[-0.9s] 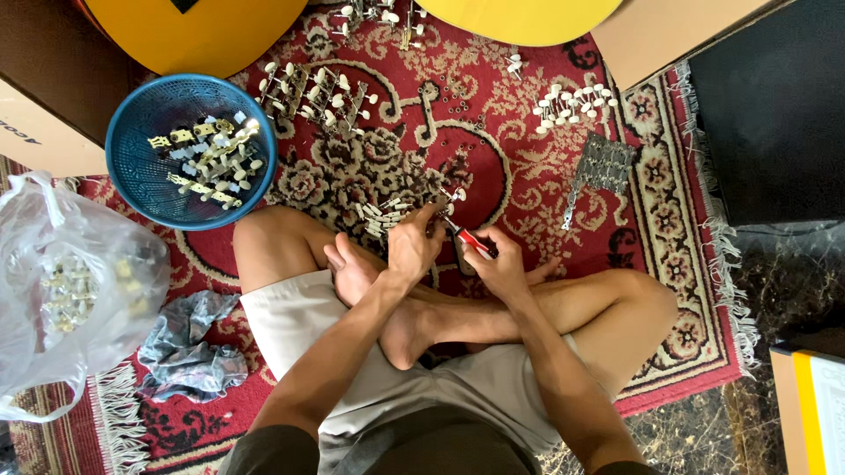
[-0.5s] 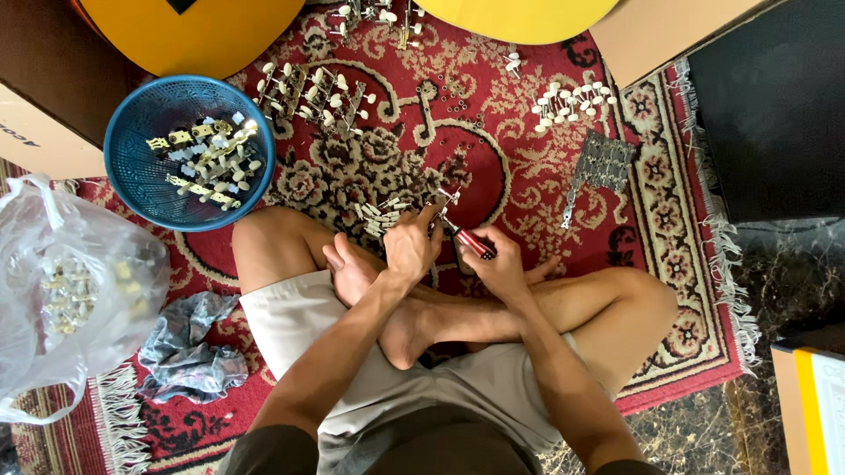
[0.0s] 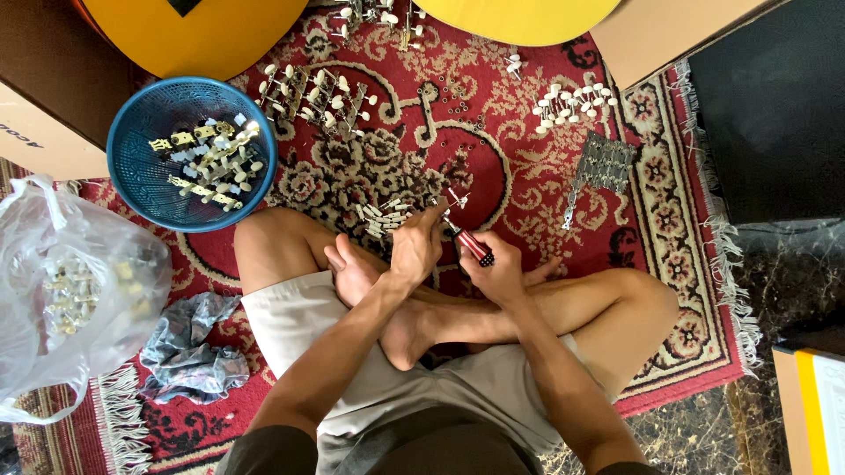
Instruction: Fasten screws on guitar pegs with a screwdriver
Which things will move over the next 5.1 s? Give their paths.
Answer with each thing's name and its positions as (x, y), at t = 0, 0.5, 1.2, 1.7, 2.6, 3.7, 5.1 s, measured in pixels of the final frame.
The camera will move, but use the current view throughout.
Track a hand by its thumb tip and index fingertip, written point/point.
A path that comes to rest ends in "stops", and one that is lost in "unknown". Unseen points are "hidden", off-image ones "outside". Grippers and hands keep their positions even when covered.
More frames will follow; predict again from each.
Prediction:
right hand: (463, 251)/(467, 242) (457, 253)/(471, 239) (463, 250)/(472, 242) (462, 254)/(474, 240) (465, 249)/(478, 235) (460, 250)/(455, 228) (455, 243)/(442, 216)

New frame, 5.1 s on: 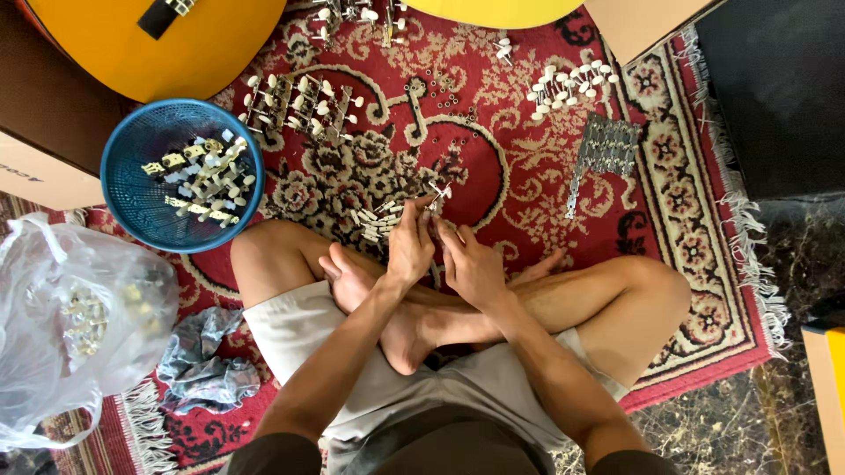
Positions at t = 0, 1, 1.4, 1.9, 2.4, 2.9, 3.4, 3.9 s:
red and black screwdriver: hidden hidden (473, 223) (485, 217) (477, 218) (485, 199) (489, 214) (492, 211)
metal guitar tuner strip with white pegs: (434, 203) (439, 207) (419, 188) (422, 189) (421, 192) (401, 186) (397, 190) (408, 185)
left hand: (425, 215)/(433, 200) (429, 212)/(439, 206) (413, 201)/(420, 194) (413, 198)/(426, 191) (422, 199)/(428, 199) (401, 191)/(405, 194) (406, 198)/(402, 193) (416, 199)/(417, 192)
right hand: (449, 245)/(435, 218) (448, 239)/(439, 217) (468, 234)/(469, 211) (479, 218)/(481, 201) (473, 223)/(480, 213) (481, 206)/(489, 196) (485, 182)/(498, 178) (498, 143)/(506, 139)

